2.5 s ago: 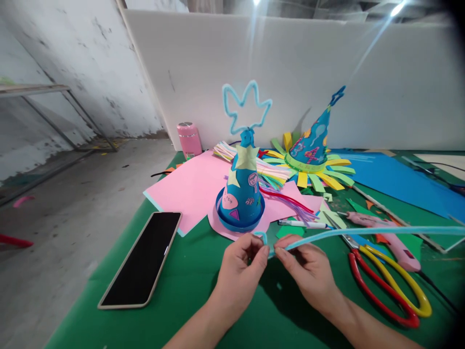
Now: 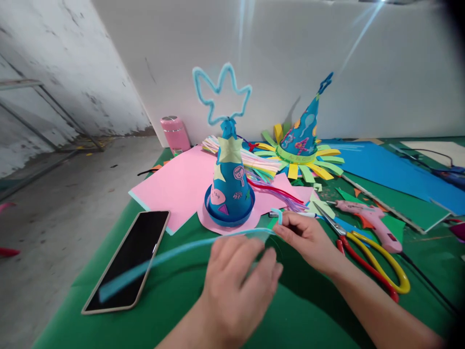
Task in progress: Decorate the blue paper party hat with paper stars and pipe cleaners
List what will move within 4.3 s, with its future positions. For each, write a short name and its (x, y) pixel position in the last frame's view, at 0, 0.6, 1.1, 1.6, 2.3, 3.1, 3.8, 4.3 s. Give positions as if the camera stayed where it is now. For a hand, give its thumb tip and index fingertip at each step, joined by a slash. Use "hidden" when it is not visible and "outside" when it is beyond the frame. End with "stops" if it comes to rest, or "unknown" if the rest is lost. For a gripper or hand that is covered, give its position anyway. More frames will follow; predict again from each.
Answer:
light blue pipe cleaner: (207, 242) (207, 286) (209, 282) (213, 280) (201, 268) (268, 225) (310, 230) (316, 238)
left hand: (270, 270)/(281, 258) (267, 252)/(271, 277) (271, 252)/(276, 277) (276, 262)/(281, 282) (280, 271)/(285, 293) (302, 320)/(302, 347) (271, 258)/(276, 271) (271, 257)/(271, 275)
right hand: (275, 227)/(291, 239) (266, 244)/(269, 253) (265, 239)/(268, 249) (266, 237)/(269, 248) (266, 233)/(261, 244) (272, 264)/(264, 268) (272, 239)/(275, 249) (269, 255)/(267, 263)

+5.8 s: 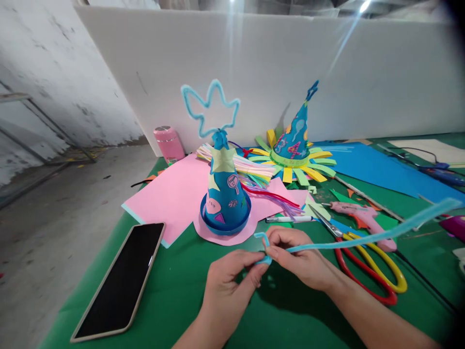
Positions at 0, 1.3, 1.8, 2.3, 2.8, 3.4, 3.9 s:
light blue pipe cleaner: (327, 246) (321, 264) (321, 260) (323, 262) (321, 264) (318, 251) (319, 259)
left hand: (264, 268)/(269, 263) (260, 254)/(260, 271) (257, 257)/(258, 278) (260, 255)/(255, 273) (264, 256)/(266, 275) (265, 261)/(268, 284) (268, 263)/(271, 275)
right hand: (267, 248)/(278, 261) (261, 254)/(264, 264) (260, 249)/(265, 265) (259, 250)/(265, 263) (262, 249)/(266, 263) (260, 251)/(268, 259) (262, 252)/(272, 260)

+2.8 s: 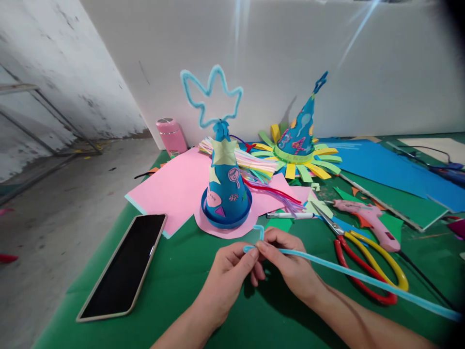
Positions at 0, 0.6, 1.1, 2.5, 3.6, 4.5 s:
light blue pipe cleaner: (320, 261) (317, 248) (318, 255) (304, 287) (288, 297) (287, 301)
left hand: (262, 250)/(263, 269) (263, 255)/(265, 278) (266, 258)/(269, 269) (270, 274)/(267, 295) (267, 277)/(267, 296) (268, 284)/(272, 303)
right hand: (260, 243)/(264, 257) (258, 245)/(266, 254) (260, 246)/(270, 255) (265, 245)/(274, 252) (264, 252)/(257, 248) (262, 255)/(263, 261)

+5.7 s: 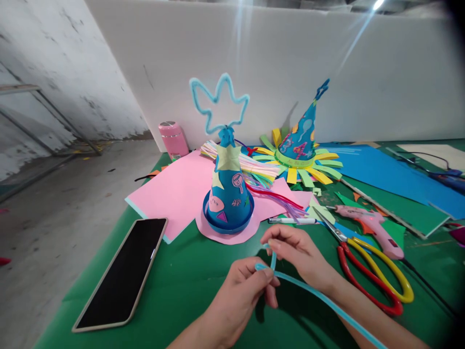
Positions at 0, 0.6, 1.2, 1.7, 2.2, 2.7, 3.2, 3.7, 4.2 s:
light blue pipe cleaner: (309, 289) (298, 306) (294, 312) (296, 311) (302, 294) (311, 299) (315, 247) (313, 234) (314, 235)
left hand: (273, 269)/(278, 288) (271, 282)/(279, 310) (273, 291)/(281, 320) (278, 290)/(278, 311) (269, 273)/(273, 294) (274, 270)/(277, 289) (260, 245)/(262, 260) (268, 243)/(270, 263) (267, 246)/(266, 255)
right hand: (268, 240)/(263, 244) (269, 259)/(264, 253) (268, 262)/(267, 264) (268, 263)/(275, 271) (268, 247)/(257, 245) (260, 243)/(262, 255) (264, 247)/(259, 250) (266, 236)/(269, 248) (264, 235)/(269, 247)

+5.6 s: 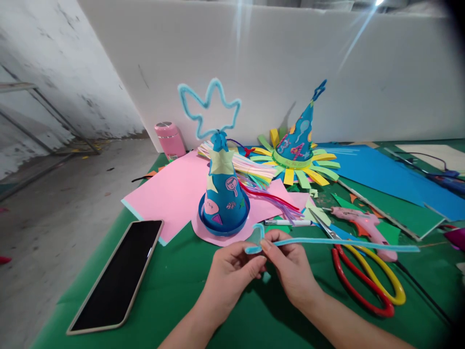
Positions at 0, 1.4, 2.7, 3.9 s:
light blue pipe cleaner: (309, 240) (298, 250) (286, 221) (274, 222)
left hand: (265, 257)/(266, 259) (245, 244)/(247, 256) (255, 251)/(254, 266) (255, 253)/(257, 267)
right hand: (262, 241)/(265, 251) (266, 250)/(264, 251) (268, 245)/(270, 252) (263, 258)/(268, 270)

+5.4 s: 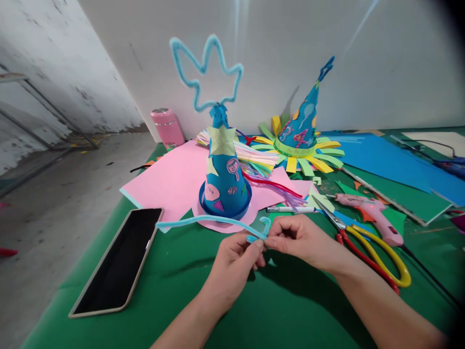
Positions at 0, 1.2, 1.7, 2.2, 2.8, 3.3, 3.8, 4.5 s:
light blue pipe cleaner: (231, 221) (213, 233) (217, 232) (220, 230) (218, 238) (220, 236) (219, 239) (216, 238)
left hand: (264, 242)/(266, 257) (251, 232)/(255, 245) (252, 234)/(256, 246) (256, 234)/(259, 248) (257, 233)/(259, 246) (256, 233)/(259, 249) (256, 234)/(260, 248) (250, 233)/(254, 242)
right hand: (266, 242)/(273, 250) (256, 229)/(258, 237) (263, 235)/(263, 241) (265, 237)/(264, 246) (256, 224)/(264, 244) (258, 231)/(268, 248) (259, 231)/(269, 250) (269, 215)/(263, 235)

